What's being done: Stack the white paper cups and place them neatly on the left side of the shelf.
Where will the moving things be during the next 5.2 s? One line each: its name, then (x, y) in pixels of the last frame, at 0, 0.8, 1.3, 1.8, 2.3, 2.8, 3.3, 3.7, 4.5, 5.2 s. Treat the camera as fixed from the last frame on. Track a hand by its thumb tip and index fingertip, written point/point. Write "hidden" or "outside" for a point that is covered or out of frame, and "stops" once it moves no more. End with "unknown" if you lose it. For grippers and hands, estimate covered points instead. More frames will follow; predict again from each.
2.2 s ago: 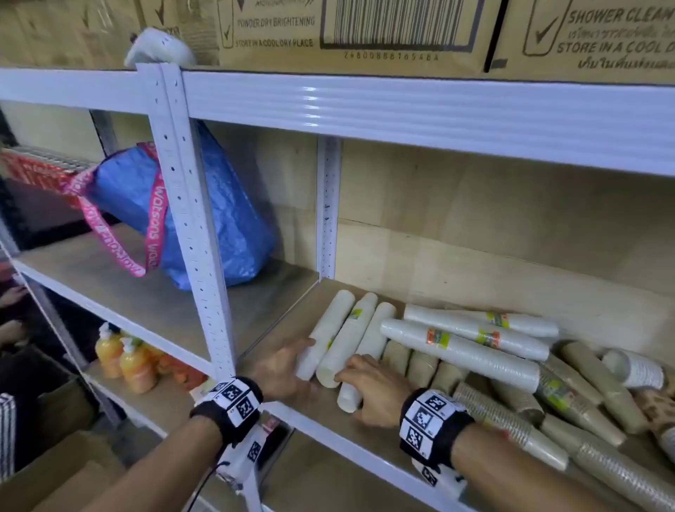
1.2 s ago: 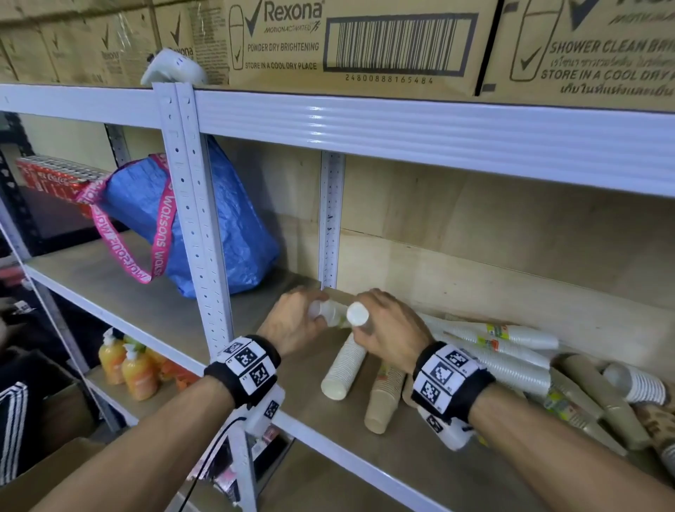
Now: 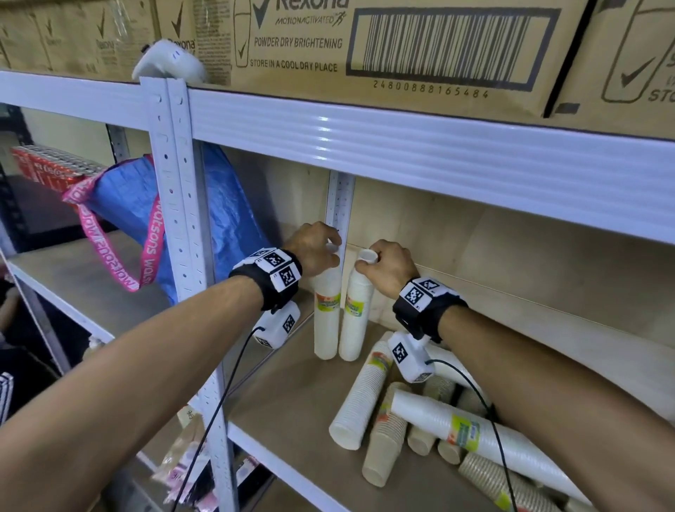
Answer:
white paper cup stack: (328, 304) (331, 306) (329, 306) (338, 324) stops
white paper cup stack: (356, 306) (358, 301) (355, 304) (371, 337) stops
white paper cup stack: (363, 393) (363, 393) (363, 393) (363, 393) (363, 393) (368, 399) (368, 393) (375, 334) (332, 327) (327, 346)
white paper cup stack: (480, 440) (480, 440) (480, 440) (480, 440) (480, 440) (462, 435) (461, 425) (450, 367) (360, 348) (360, 351)
left hand: (338, 258)/(340, 244) (342, 257)/(348, 244) (341, 256)/(347, 243) (389, 277)/(392, 265) (386, 382)/(380, 345) (382, 420)/(366, 367) (371, 412)/(364, 365) (370, 366)/(360, 317) (332, 378)/(325, 325) (345, 361)/(334, 314)
right hand: (357, 263)/(366, 260) (357, 261)/(359, 258) (358, 263)/(358, 241) (383, 291)/(388, 263) (425, 409)/(427, 363) (437, 441)/(433, 397) (439, 433)/(435, 387) (419, 350)/(436, 330) (349, 324)/(373, 309) (355, 307)/(375, 293)

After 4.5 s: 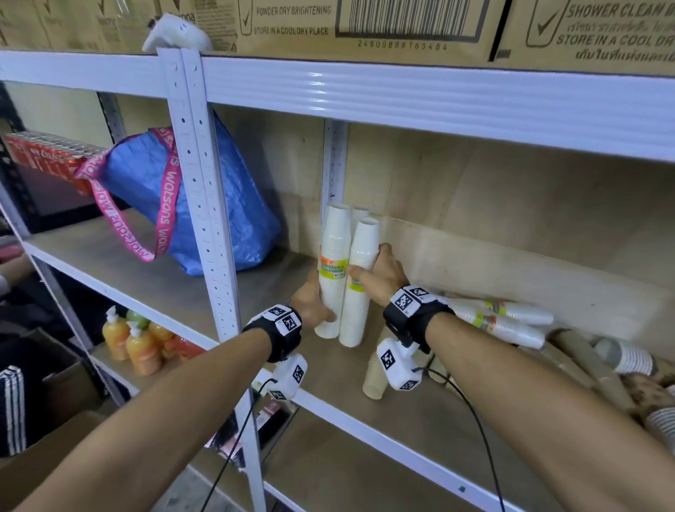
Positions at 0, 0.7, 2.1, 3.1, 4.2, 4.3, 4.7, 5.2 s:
white paper cup stack: (333, 271) (330, 286) (316, 273) (320, 254) stops
white paper cup stack: (359, 283) (359, 289) (340, 273) (358, 246) stops
white paper cup stack: (496, 326) (496, 326) (496, 326) (496, 326) (496, 316) (496, 317) (490, 302) (446, 261)
white paper cup stack: (504, 309) (504, 309) (504, 309) (504, 309) (510, 300) (511, 299) (535, 288) (507, 265)
left hand: (336, 317)/(327, 275) (346, 300)/(334, 264) (325, 229)/(322, 219) (445, 224)/(443, 206) (449, 323)/(457, 303) (448, 322)/(456, 300) (437, 316)/(444, 293) (429, 293)/(427, 261)
right hand: (348, 267)/(368, 255) (352, 252)/(369, 241) (340, 233)/(346, 224) (472, 235)/(478, 223) (528, 327)/(525, 306) (529, 326)/(525, 306) (539, 307)/(537, 293) (516, 237)/(519, 221)

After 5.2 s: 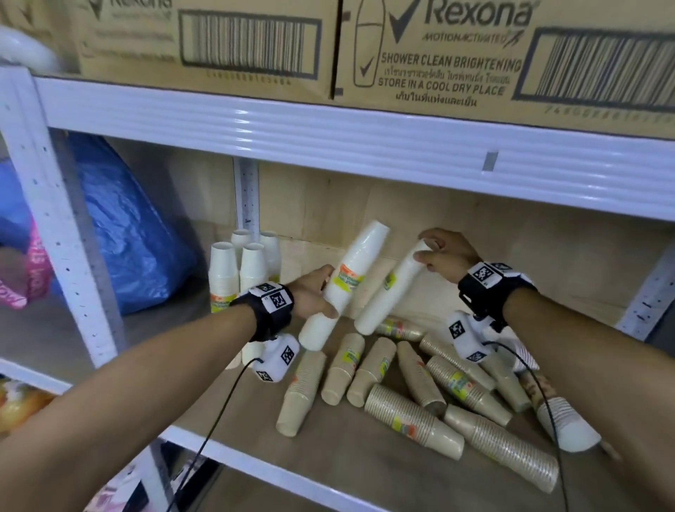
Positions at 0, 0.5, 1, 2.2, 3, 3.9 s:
white paper cup stack: (344, 285) (287, 293) (238, 331) (228, 347) (207, 341) (190, 325)
white paper cup stack: (392, 286) (318, 297) (258, 341) (244, 359) (218, 357) (199, 340)
left hand: (338, 317)/(336, 284) (296, 322)/(297, 296) (247, 362)/(248, 328) (249, 277)/(248, 264) (231, 268)/(235, 256) (227, 250)/(227, 236)
right hand: (413, 255)/(415, 240) (332, 236)/(328, 217) (271, 276)/(262, 257) (257, 279)/(261, 269) (245, 278)/(239, 262) (226, 258)/(229, 242)

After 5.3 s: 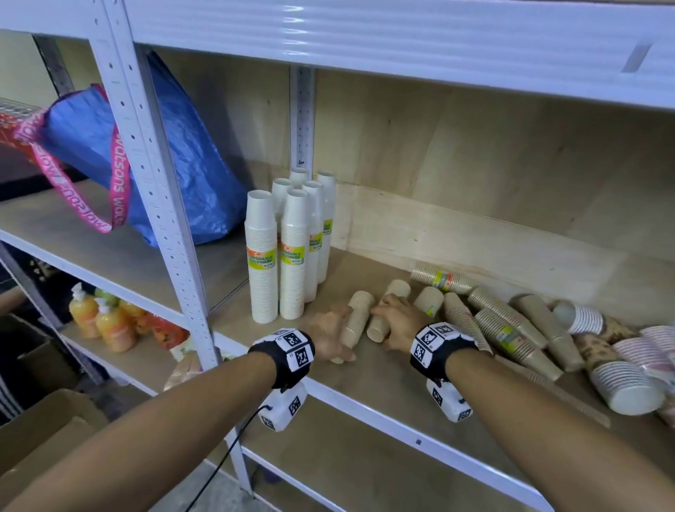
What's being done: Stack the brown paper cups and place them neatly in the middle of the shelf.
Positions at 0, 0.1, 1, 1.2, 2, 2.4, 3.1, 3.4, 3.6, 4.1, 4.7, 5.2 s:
brown paper cup stack: (354, 322) (355, 321) (356, 293) (363, 288) (367, 288) (368, 288) (368, 288) (369, 288) (371, 286) (372, 253) stops
brown paper cup stack: (387, 310) (387, 311) (387, 291) (390, 293) (393, 293) (393, 293) (394, 293) (396, 291) (398, 290) (402, 252) (399, 247) (404, 256)
left hand: (356, 355)/(348, 305) (353, 355)/(347, 306) (355, 280)/(356, 267) (373, 268)/(374, 252) (372, 261)/(374, 254) (377, 257)/(381, 248) (378, 261)/(381, 251) (378, 262)/(385, 253) (380, 257)/(385, 248) (368, 228)/(379, 228) (365, 231)/(374, 224) (416, 244)/(417, 227)
right hand: (385, 344)/(370, 315) (387, 339)/(372, 316) (382, 278)/(387, 269) (388, 271)/(393, 266) (392, 270)/(395, 256) (393, 268)/(399, 253) (391, 267)/(399, 254) (392, 267)/(400, 254) (390, 265)/(400, 253) (396, 240)/(401, 235) (382, 241)/(391, 230) (412, 276)/(421, 258)

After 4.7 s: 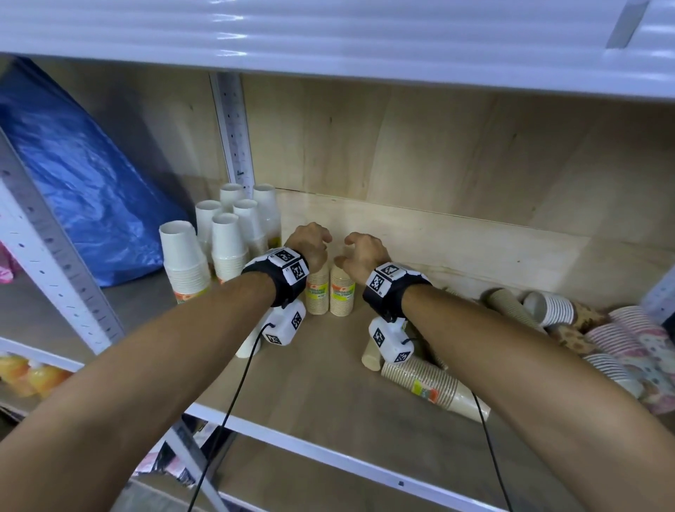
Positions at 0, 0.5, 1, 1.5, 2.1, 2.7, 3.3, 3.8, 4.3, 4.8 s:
brown paper cup stack: (316, 287) (317, 279) (317, 269) stops
brown paper cup stack: (342, 288) (337, 323) stops
brown paper cup stack: (372, 354) (372, 354) (372, 354) (393, 346) (387, 334) (365, 350) (367, 350) (353, 342) (302, 313) (295, 310)
brown paper cup stack: (435, 387) (435, 387) (435, 387) (431, 404) (424, 377) (404, 347) (402, 342) (390, 333) (342, 306) (333, 304)
left hand: (318, 246)/(328, 236) (375, 256)/(374, 236) (392, 335)/(390, 310) (385, 357)/(384, 312) (373, 311)/(369, 300) (386, 305)/(393, 284) (381, 306)/(393, 290) (368, 292)/(379, 281) (318, 275)/(332, 266) (308, 274)/(318, 269)
right hand: (338, 256)/(347, 241) (374, 293)/(382, 270) (422, 378)/(423, 347) (435, 415)/(437, 372) (432, 361)/(437, 341) (412, 317)/(405, 293) (404, 307)/(409, 289) (394, 298)/(395, 291) (346, 280)/(346, 271) (334, 280)/(336, 271)

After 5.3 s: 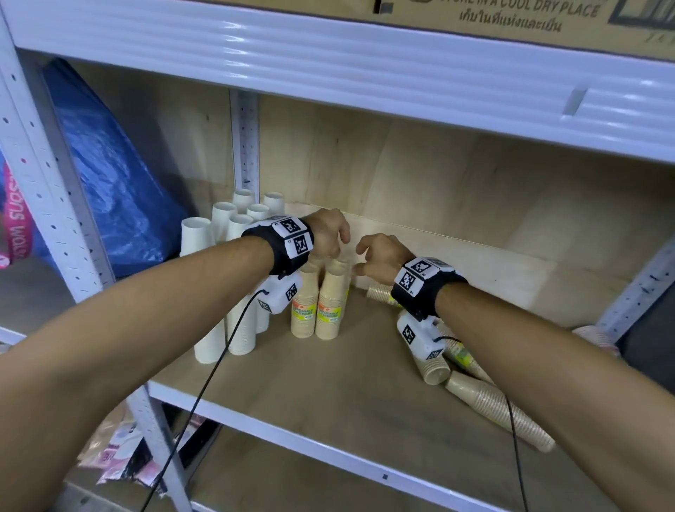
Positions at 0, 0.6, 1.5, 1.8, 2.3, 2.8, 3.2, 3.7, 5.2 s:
brown paper cup stack: (430, 364) (430, 364) (446, 342) (446, 341) (442, 334) (433, 343) (443, 348) (445, 348) (407, 373)
brown paper cup stack: (499, 411) (499, 411) (489, 387) (492, 387) (503, 384) (468, 355) (478, 361) (475, 359) (438, 382)
left hand: (335, 251)/(346, 240) (414, 311)/(428, 295) (401, 345)/(421, 327) (397, 341)/(415, 324) (415, 318)/(424, 298) (412, 319)/(422, 303) (428, 311)/(426, 299) (431, 308)/(427, 296) (385, 306)/(388, 302)
right hand: (351, 269)/(357, 253) (449, 333)/(455, 315) (467, 405)/(470, 379) (468, 406)/(471, 381) (461, 362)/(476, 343) (440, 331)/(452, 309) (435, 310)/(456, 305) (441, 312)/(456, 311) (403, 318)/(401, 308)

